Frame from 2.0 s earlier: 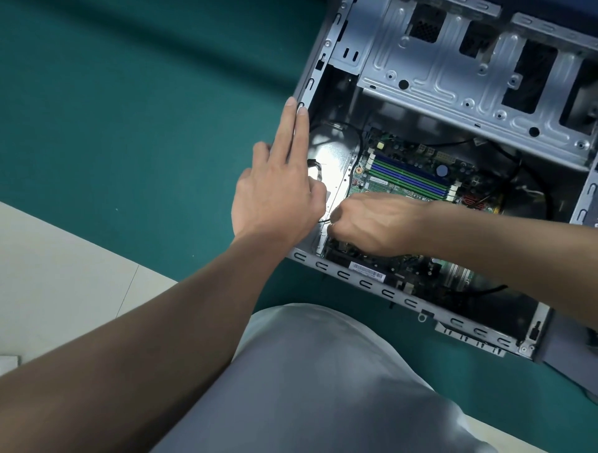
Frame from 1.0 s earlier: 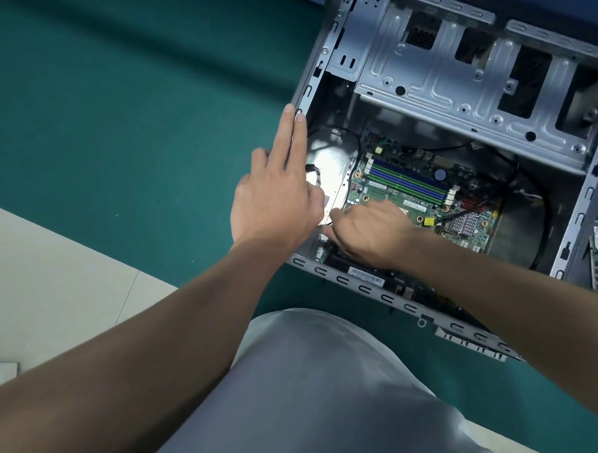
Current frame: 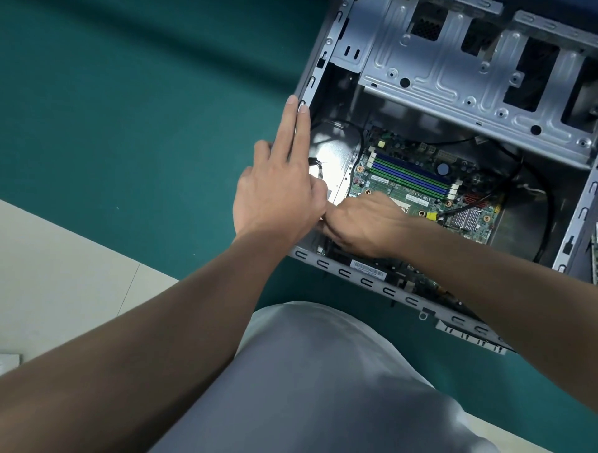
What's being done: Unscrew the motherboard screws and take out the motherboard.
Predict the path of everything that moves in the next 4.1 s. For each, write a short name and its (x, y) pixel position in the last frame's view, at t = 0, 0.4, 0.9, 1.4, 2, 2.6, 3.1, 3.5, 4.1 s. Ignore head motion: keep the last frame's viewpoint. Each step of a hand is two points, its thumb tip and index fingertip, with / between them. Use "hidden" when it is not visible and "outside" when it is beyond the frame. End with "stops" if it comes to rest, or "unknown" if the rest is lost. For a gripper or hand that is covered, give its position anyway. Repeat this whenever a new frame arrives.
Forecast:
right hand: (322, 219)/(340, 223) (326, 223)/(342, 222) (323, 211)/(341, 213) (336, 214)/(339, 217) (344, 224)/(347, 230) (327, 223)/(348, 227) (336, 221)/(344, 223) (335, 224)/(343, 226) (332, 211)/(341, 214)

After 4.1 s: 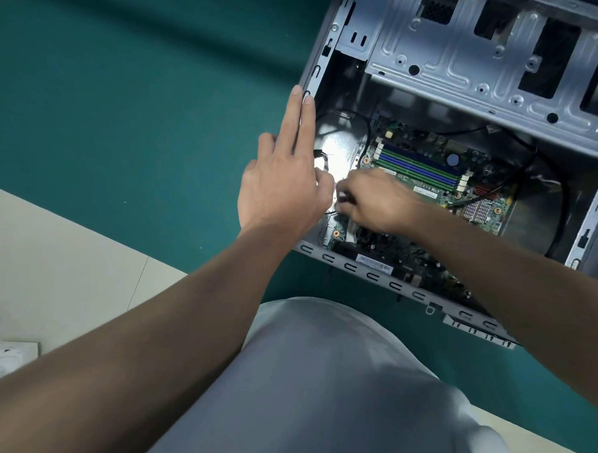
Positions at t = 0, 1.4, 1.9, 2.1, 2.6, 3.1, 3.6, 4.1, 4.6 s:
left hand: (318, 170)/(304, 98) (317, 169)/(304, 95) (320, 174)/(304, 103) (408, 195)/(398, 144) (467, 241)/(453, 218) (464, 241)/(452, 222) (376, 202)/(361, 219) stops
right hand: (338, 204)/(347, 207) (337, 215)/(347, 214) (589, 170)/(583, 177) outside (532, 256)/(525, 262) outside/(593, 229) (470, 191)/(463, 180) (476, 173)/(461, 178) (482, 184)/(472, 177)

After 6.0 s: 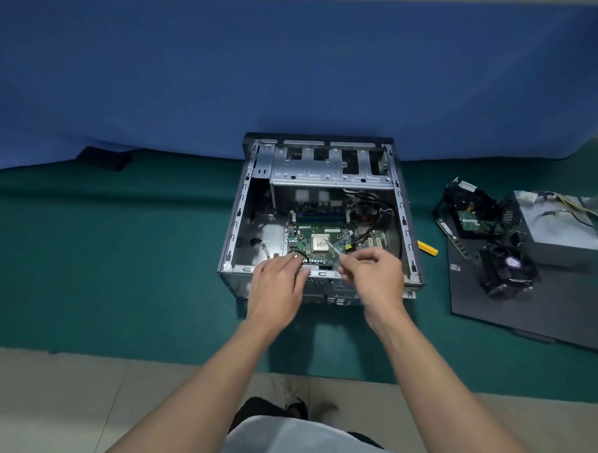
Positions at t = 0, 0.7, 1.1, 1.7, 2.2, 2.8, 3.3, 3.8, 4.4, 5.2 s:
silver hex socket driver: (335, 250) (313, 318) (301, 320) (302, 319) (302, 316) (302, 313) (300, 319) stops
left hand: (307, 265)/(304, 257) (303, 312)/(308, 313) (299, 309)/(306, 306) (303, 304)/(306, 305) (303, 303)/(305, 305) (308, 306)/(306, 304) (307, 312)/(306, 312) stops
right hand: (340, 257)/(346, 257) (310, 324)/(307, 329) (300, 317)/(294, 320) (301, 316)/(297, 319) (299, 317)/(295, 317) (299, 322)/(294, 332) (293, 338)/(289, 341) (291, 337)/(284, 337) (294, 338)/(291, 336) (292, 336)/(288, 334)

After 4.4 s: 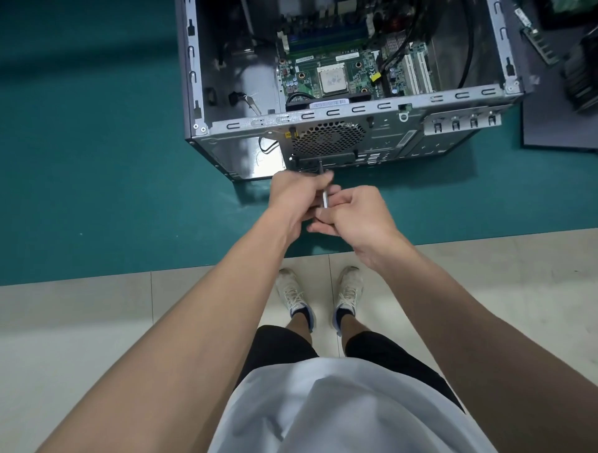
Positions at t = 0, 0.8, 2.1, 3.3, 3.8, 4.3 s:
silver hex socket driver: (324, 194) (322, 197) (321, 194) outside (546, 49) (538, 52)
left hand: (332, 176)/(330, 185) (326, 179)/(328, 183) (331, 176)/(329, 183) (430, 46)/(395, 95) (412, 67)/(385, 88) (368, 57)/(356, 69)
right hand: (319, 214)/(315, 213) (316, 213)/(311, 211) (321, 208)/(323, 202) (525, 133)/(523, 125) (489, 97)/(494, 99) (508, 110)/(503, 105)

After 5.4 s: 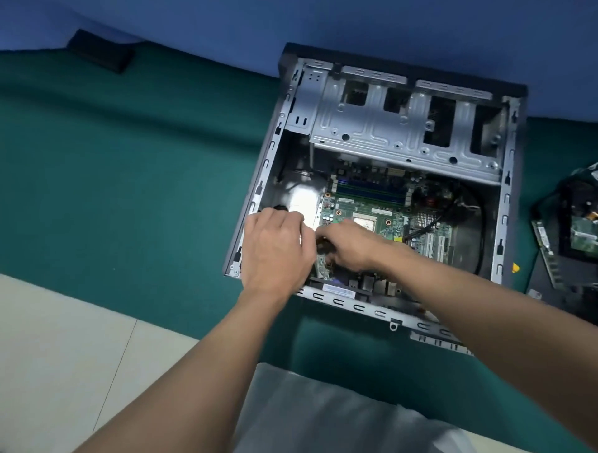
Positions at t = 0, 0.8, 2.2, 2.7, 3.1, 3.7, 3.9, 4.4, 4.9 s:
short black port cable with white tag: (324, 247) hidden (365, 258) (365, 260) (374, 264) (378, 258) (384, 256) (407, 256) (430, 257)
left hand: (297, 225)/(294, 229) (299, 227)/(296, 231) (349, 223)/(354, 218) (347, 224)/(345, 224) (361, 238)/(344, 238) (365, 220)/(344, 234) (371, 205)/(353, 234) (465, 251)/(462, 241) (538, 282)/(541, 233)
right hand: (330, 254)/(320, 247) (320, 262)/(324, 270) (361, 238)/(351, 230) (357, 243)/(348, 239) (364, 249)/(356, 246) (364, 250)/(356, 244) (369, 243)/(363, 239) (469, 229)/(440, 225) (549, 267)/(535, 251)

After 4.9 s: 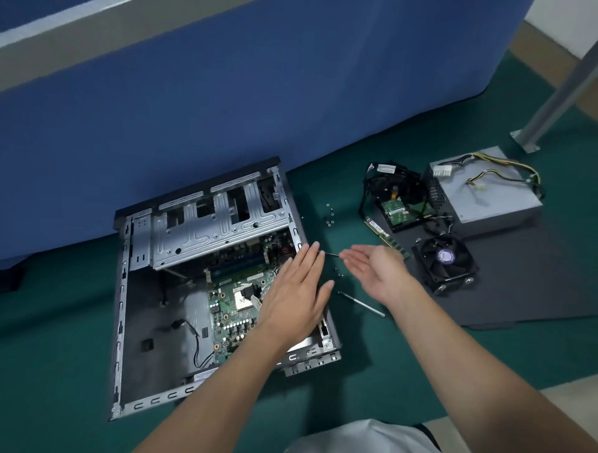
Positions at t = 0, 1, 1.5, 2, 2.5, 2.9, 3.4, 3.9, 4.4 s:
short black port cable with white tag: (256, 302) (256, 302) (241, 300) (247, 313) (219, 294) (340, 231) (356, 267) (351, 277) (351, 277)
left hand: (332, 279)/(322, 244) (254, 294)/(250, 281) (218, 349)/(222, 344) (219, 346)/(216, 341) (232, 338)/(225, 331) (291, 325)/(286, 316) (297, 341)/(290, 331) (255, 331)/(263, 323) (229, 344)/(221, 362)
right hand: (363, 255)/(349, 250) (329, 221)/(323, 221) (226, 342)/(232, 339) (224, 354)/(233, 359) (219, 270)/(224, 278) (345, 234)/(341, 240) (386, 268)/(380, 270) (371, 271)/(369, 258) (269, 344)/(267, 332)

